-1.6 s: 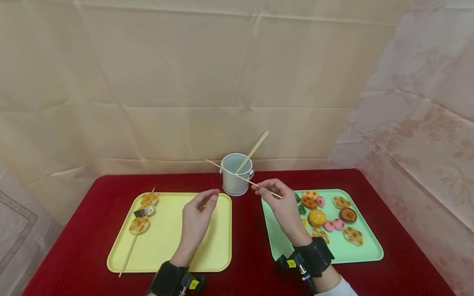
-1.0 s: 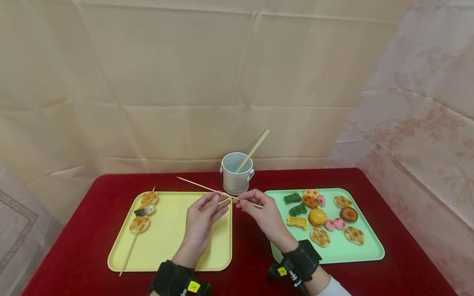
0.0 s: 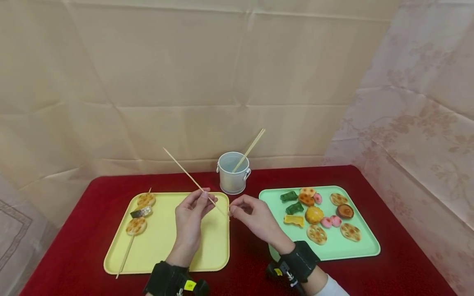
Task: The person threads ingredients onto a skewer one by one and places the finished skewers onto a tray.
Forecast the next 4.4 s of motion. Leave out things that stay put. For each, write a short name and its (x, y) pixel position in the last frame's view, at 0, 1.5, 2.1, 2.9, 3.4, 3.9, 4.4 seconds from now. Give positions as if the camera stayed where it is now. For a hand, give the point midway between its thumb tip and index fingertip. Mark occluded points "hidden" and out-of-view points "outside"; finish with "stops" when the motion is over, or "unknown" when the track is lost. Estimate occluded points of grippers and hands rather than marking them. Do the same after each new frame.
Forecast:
wooden skewer: (196, 183) (219, 193) (220, 195) (223, 198) (230, 205) (239, 215) (238, 215)
green toy pepper piece: (289, 197) (289, 197) (289, 198) (279, 188) (270, 185) (262, 181) (262, 179)
left hand: (210, 191) (218, 207) (220, 210) (222, 211) (228, 218) (234, 227) (234, 228)
right hand: (232, 209) (291, 189) (289, 191) (283, 185) (275, 179) (270, 177) (270, 176)

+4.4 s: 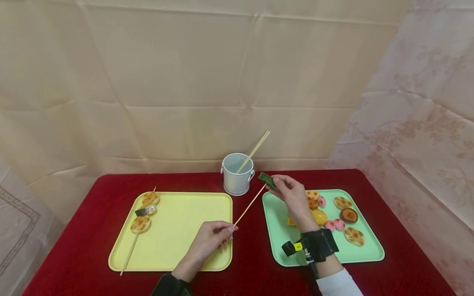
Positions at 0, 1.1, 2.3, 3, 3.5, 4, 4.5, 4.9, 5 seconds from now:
wooden skewer: (241, 216) (238, 214) (244, 210) (240, 210) (236, 209) (233, 210) stops
green toy pepper piece: (267, 180) (258, 185) (251, 198) (239, 209) (236, 210) (232, 212) stops
left hand: (237, 229) (235, 225) (242, 217) (239, 217) (235, 218) (231, 220) stops
right hand: (274, 178) (265, 182) (253, 194) (242, 205) (260, 191) (297, 200) (299, 211) stops

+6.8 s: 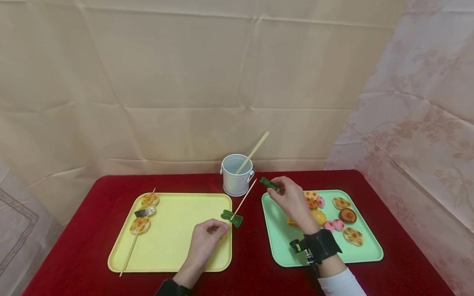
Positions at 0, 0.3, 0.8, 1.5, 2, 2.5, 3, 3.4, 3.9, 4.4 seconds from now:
green toy pepper piece: (270, 184) (269, 184) (267, 184) (262, 186) (258, 189) (253, 193) (250, 195) (245, 200) (239, 205) (238, 207)
right hand: (271, 187) (270, 187) (268, 187) (264, 189) (260, 192) (254, 197) (257, 194) (252, 199) (247, 204) (245, 205)

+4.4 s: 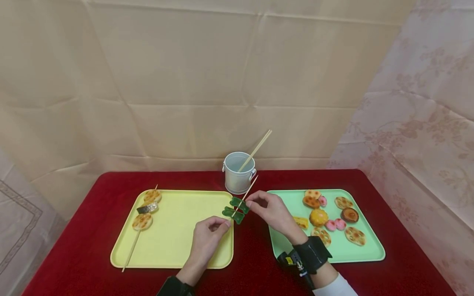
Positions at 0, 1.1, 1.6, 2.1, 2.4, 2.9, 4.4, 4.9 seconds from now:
yellow toy pepper piece: (300, 223) (300, 223) (299, 221) (300, 221) (300, 221) (293, 210) (271, 180) (268, 181)
right hand: (247, 203) (289, 205) (299, 216) (301, 222) (302, 224) (295, 212) (274, 183) (270, 183)

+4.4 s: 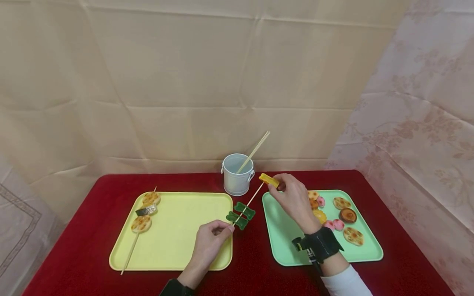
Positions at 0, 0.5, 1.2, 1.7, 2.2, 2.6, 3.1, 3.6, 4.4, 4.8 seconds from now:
wooden skewer: (238, 219) (239, 218) (237, 218) (237, 218) (237, 218) (238, 217) (237, 216) (227, 214) (174, 223) (163, 227)
green toy pepper piece: (237, 220) (237, 221) (236, 220) (236, 220) (236, 220) (236, 219) (235, 218) (224, 218) (175, 220) (164, 226)
green toy pepper piece: (244, 211) (244, 211) (243, 210) (244, 210) (244, 210) (243, 210) (243, 209) (231, 208) (180, 209) (169, 215)
yellow toy pepper piece: (269, 181) (265, 181) (258, 187) (254, 191) (251, 196) (249, 200) (248, 199) (237, 199) (185, 199) (173, 206)
left hand: (234, 228) (235, 229) (234, 228) (234, 227) (234, 227) (234, 227) (233, 226) (221, 227) (174, 230) (162, 235)
right hand: (272, 184) (269, 184) (261, 191) (262, 191) (259, 195) (257, 197) (258, 195) (264, 191) stops

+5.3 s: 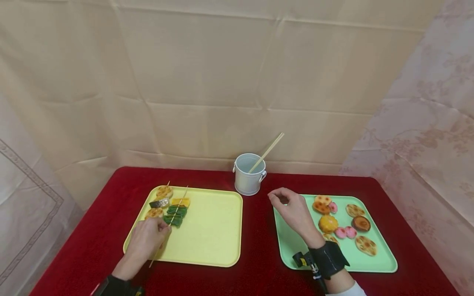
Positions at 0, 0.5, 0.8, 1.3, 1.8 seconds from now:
left hand: (169, 230) (170, 226) (183, 215) (206, 203) (213, 205)
right hand: (270, 195) (270, 196) (275, 193) (283, 171) (275, 152)

